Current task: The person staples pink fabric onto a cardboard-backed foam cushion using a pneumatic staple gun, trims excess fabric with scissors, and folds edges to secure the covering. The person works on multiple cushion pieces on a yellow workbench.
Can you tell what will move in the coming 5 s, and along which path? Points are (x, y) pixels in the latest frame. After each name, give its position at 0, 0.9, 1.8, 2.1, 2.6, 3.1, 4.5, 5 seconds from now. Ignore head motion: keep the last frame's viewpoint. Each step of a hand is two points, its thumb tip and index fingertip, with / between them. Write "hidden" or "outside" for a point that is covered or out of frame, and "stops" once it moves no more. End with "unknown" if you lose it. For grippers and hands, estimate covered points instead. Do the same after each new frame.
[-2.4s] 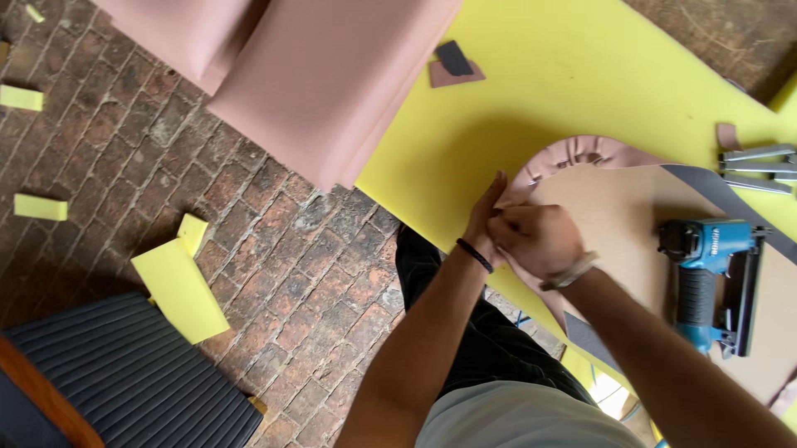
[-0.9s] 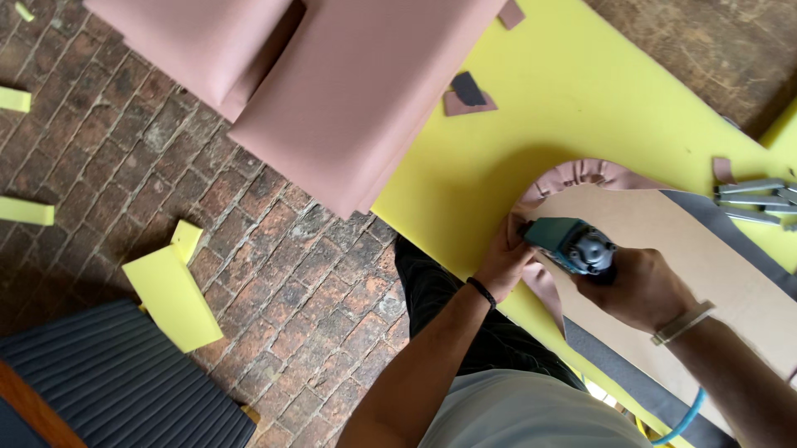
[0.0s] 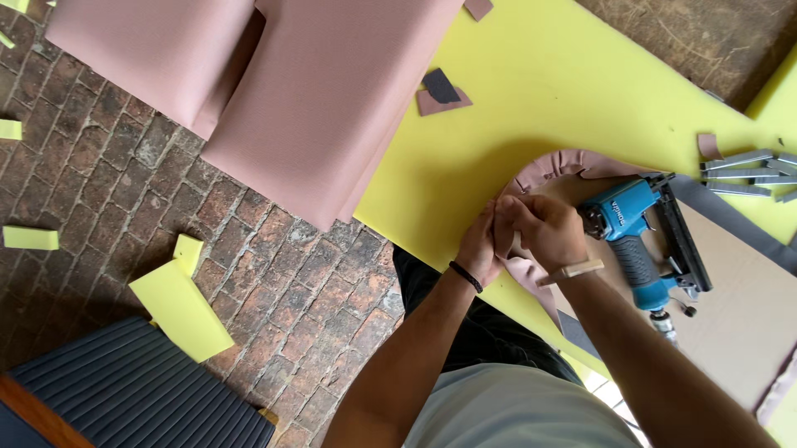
blue pneumatic staple gun: (638, 236) (638, 236) (561, 217) (559, 215) (594, 231) (564, 207) (670, 241) (670, 241)
pink cardboard-backed cushion panel: (673, 299) (662, 287) (659, 280) (649, 282) (658, 283) (657, 278) (667, 288) (658, 284)
left hand: (489, 203)/(501, 222) (501, 202)/(515, 195) (519, 213)/(518, 183) (522, 220)/(522, 188) (513, 192)/(517, 176) (520, 205)/(518, 179) (497, 232)/(510, 212) (497, 224)/(506, 204)
right hand: (513, 204)/(512, 212) (503, 203)/(503, 208) (566, 246)/(578, 234) (570, 243)/(581, 233) (594, 257)/(614, 256) (568, 237)/(586, 240) (513, 239)/(516, 233) (507, 233)/(509, 217)

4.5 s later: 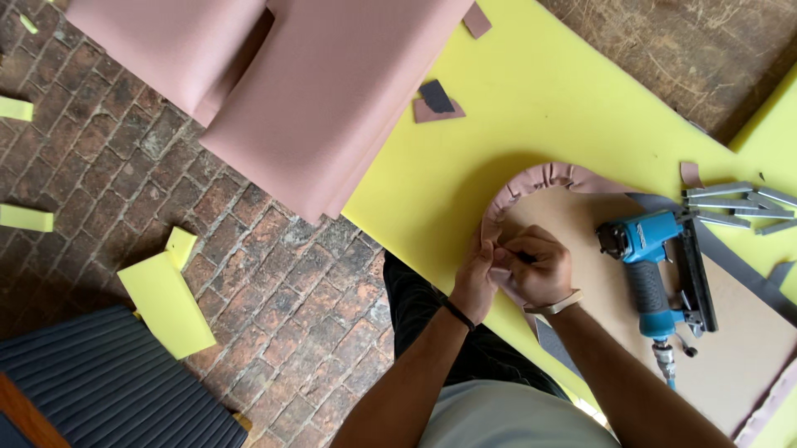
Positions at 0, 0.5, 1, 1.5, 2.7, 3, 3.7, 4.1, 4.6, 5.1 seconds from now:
blue pneumatic staple gun: (654, 264) (654, 264) (654, 264) (658, 238) (597, 228) (595, 253) (595, 253) (599, 258) (513, 338) (481, 322)
pink cardboard-backed cushion panel: (648, 311) (639, 306) (639, 307) (637, 308) (640, 304) (634, 296) (650, 305) (673, 324) (657, 333) (649, 342)
left hand: (488, 245)/(502, 227) (488, 237)/(498, 219) (489, 234)/(498, 224) (494, 226)/(496, 236) (475, 224)/(493, 211) (479, 229)/(490, 226) (491, 248)/(494, 247) (498, 255)/(499, 240) (497, 270)/(497, 249) (496, 265)/(501, 251)
right hand: (502, 252)/(505, 246) (495, 245)/(498, 230) (510, 241)/(512, 235) (644, 268)/(689, 244) (585, 249)/(602, 205) (505, 275)/(513, 250) (507, 263)/(511, 257) (571, 291)/(623, 246) (483, 354)/(487, 365) (452, 333)/(463, 340)

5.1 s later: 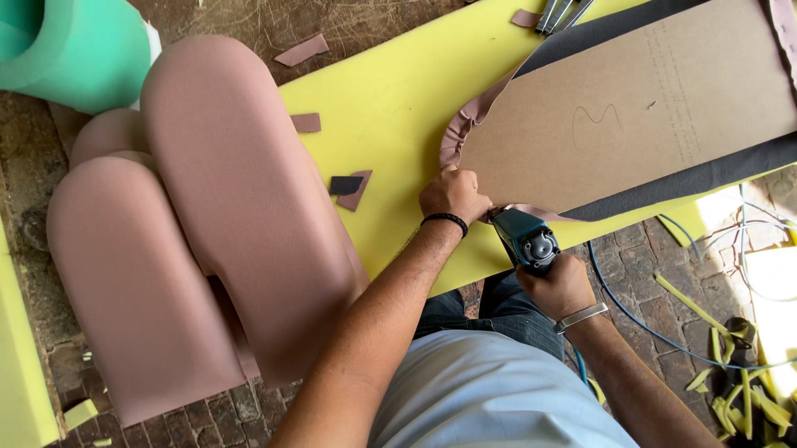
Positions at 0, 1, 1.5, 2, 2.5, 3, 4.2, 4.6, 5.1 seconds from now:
blue pneumatic staple gun: (527, 241) (575, 266) (671, 246) outside outside stops
pink cardboard-backed cushion panel: (623, 115) (637, 120) (621, 127) (494, 155) (527, 131) (528, 135) (528, 137) (524, 143) (550, 135)
large brass-handled scissors: hidden outside outside outside outside outside (745, 231) outside (735, 199)
left hand: (483, 202)/(475, 191) (477, 196)/(458, 197) (463, 148)/(438, 148) (394, 166)/(382, 156) (676, 167)/(659, 179) (681, 175)/(671, 189) (675, 179)/(659, 190) (671, 189)/(667, 201) (724, 198)/(709, 205)
right hand: (521, 272)/(534, 266) (551, 292)/(560, 301) (626, 274)/(633, 292) outside outside (784, 165)/(763, 175) (730, 279)/(750, 302) outside (750, 243)/(764, 261)

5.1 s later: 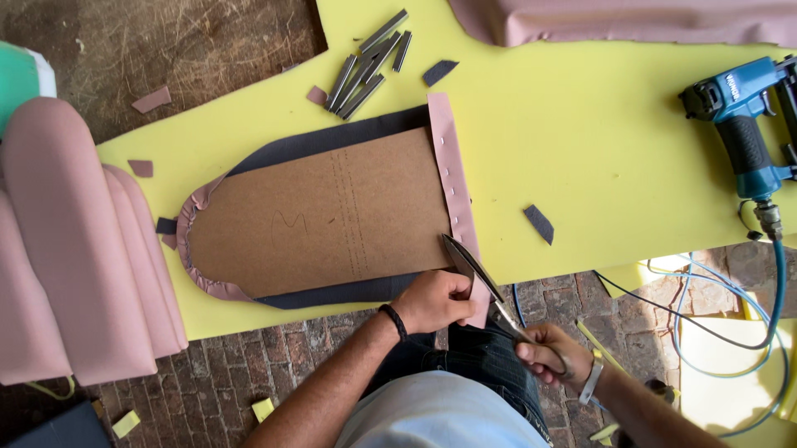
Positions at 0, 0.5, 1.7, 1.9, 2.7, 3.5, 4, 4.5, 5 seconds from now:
pink cardboard-backed cushion panel: (330, 214) (332, 215) (342, 235) (340, 234) (331, 225) (324, 215) (319, 217) (319, 217) (305, 203)
large brass-handled scissors: (494, 305) (421, 239) (394, 226) (398, 217) (426, 227) (464, 182) (474, 145) (548, 137) (554, 156)
pink fabric offcut: hidden hidden hidden hidden hidden (425, 124) (393, 113) (246, 63) (266, 63)
dark-backed fabric offcut: (477, 305) (615, 228) stops
left hand: (476, 304)/(468, 306) (419, 145)/(415, 143) (445, 142)/(437, 145) (444, 144)/(435, 147) (436, 140)/(427, 144) (421, 135)/(414, 142) (391, 125)/(391, 126) (252, 125)/(228, 101) (231, 156)/(228, 161)
right hand: (521, 346)/(540, 365) (421, 269)/(415, 296) (382, 254)/(375, 281) (385, 249)/(376, 275) (414, 261)/(417, 297) (467, 222)/(483, 249) (470, 194)/(483, 213) (546, 193)/(567, 160) (434, 136)/(465, 143)

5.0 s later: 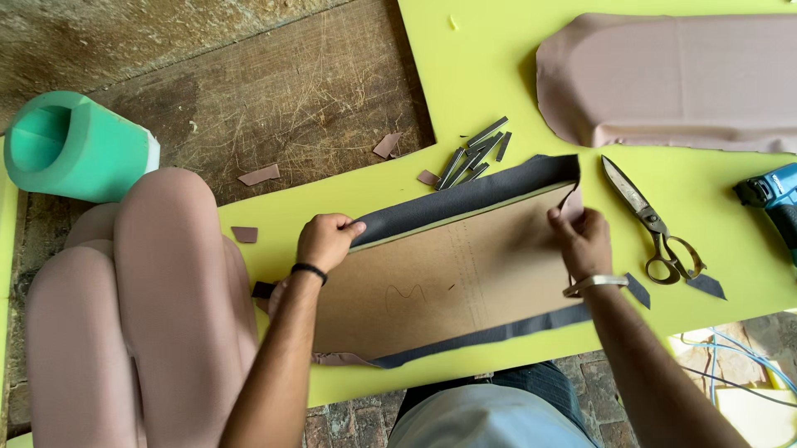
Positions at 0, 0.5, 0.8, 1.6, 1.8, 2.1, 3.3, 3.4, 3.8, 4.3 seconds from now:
blue pneumatic staple gun: (775, 202) (775, 202) (775, 202) (775, 202) (775, 202) (775, 202) (601, 241) (605, 240) (608, 246) (597, 279)
pink cardboard-backed cushion panel: (436, 268) (480, 321) (519, 330) (529, 338) (519, 329) (482, 309) (452, 307) (449, 307) (449, 302) (461, 218)
left hand: (366, 225)/(358, 230) (542, 226)/(558, 217) (631, 241)/(644, 259) (643, 282)/(637, 286) (631, 257)/(636, 238) (580, 229)/(561, 222) (549, 207)/(537, 186) (546, 207)/(539, 185) (541, 216)/(527, 180) (296, 87)/(282, 41)
right hand: (548, 212)/(566, 219) (600, 248)/(619, 217) (608, 288)/(663, 263) (650, 293)/(627, 310) (619, 266)/(601, 277) (571, 231)/(557, 236) (589, 277)/(596, 279) (588, 272)/(594, 273) (591, 276)/(606, 254) (530, 241)/(518, 194)

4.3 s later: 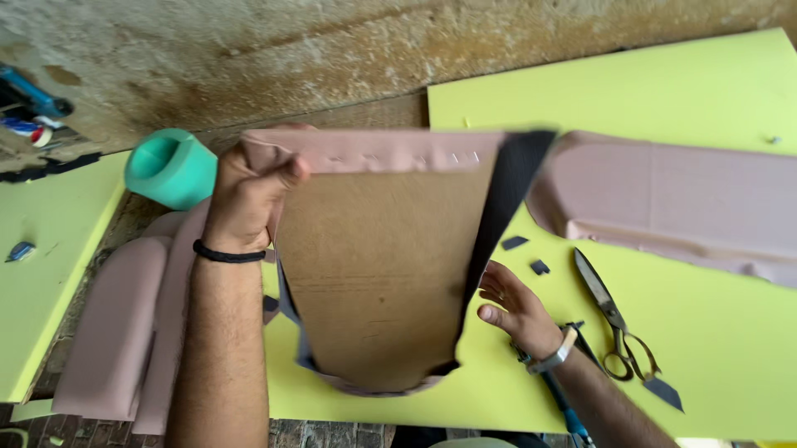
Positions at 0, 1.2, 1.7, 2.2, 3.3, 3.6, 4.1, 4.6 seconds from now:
blue pneumatic staple gun: (554, 367) (554, 367) (554, 367) (554, 367) (587, 352) (434, 338) (299, 332) (393, 341)
pink cardboard-backed cushion panel: (384, 261) (395, 250) (385, 245) (397, 232) (411, 243) (417, 241) (414, 241) (414, 253)
left hand: (295, 164)/(297, 139) (324, 312)/(336, 296) (306, 297)/(304, 282) (300, 281)/(296, 264) (324, 297)/(324, 265) (330, 295)/(323, 270) (331, 293)/(322, 273) (313, 323)/(332, 284)
right hand: (475, 307)/(480, 268) (314, 295)/(309, 288) (328, 280)/(311, 314) (326, 281)/(330, 302) (557, 364)/(633, 337) (441, 355)/(453, 341) (320, 346)/(336, 340) (394, 359)/(408, 358)

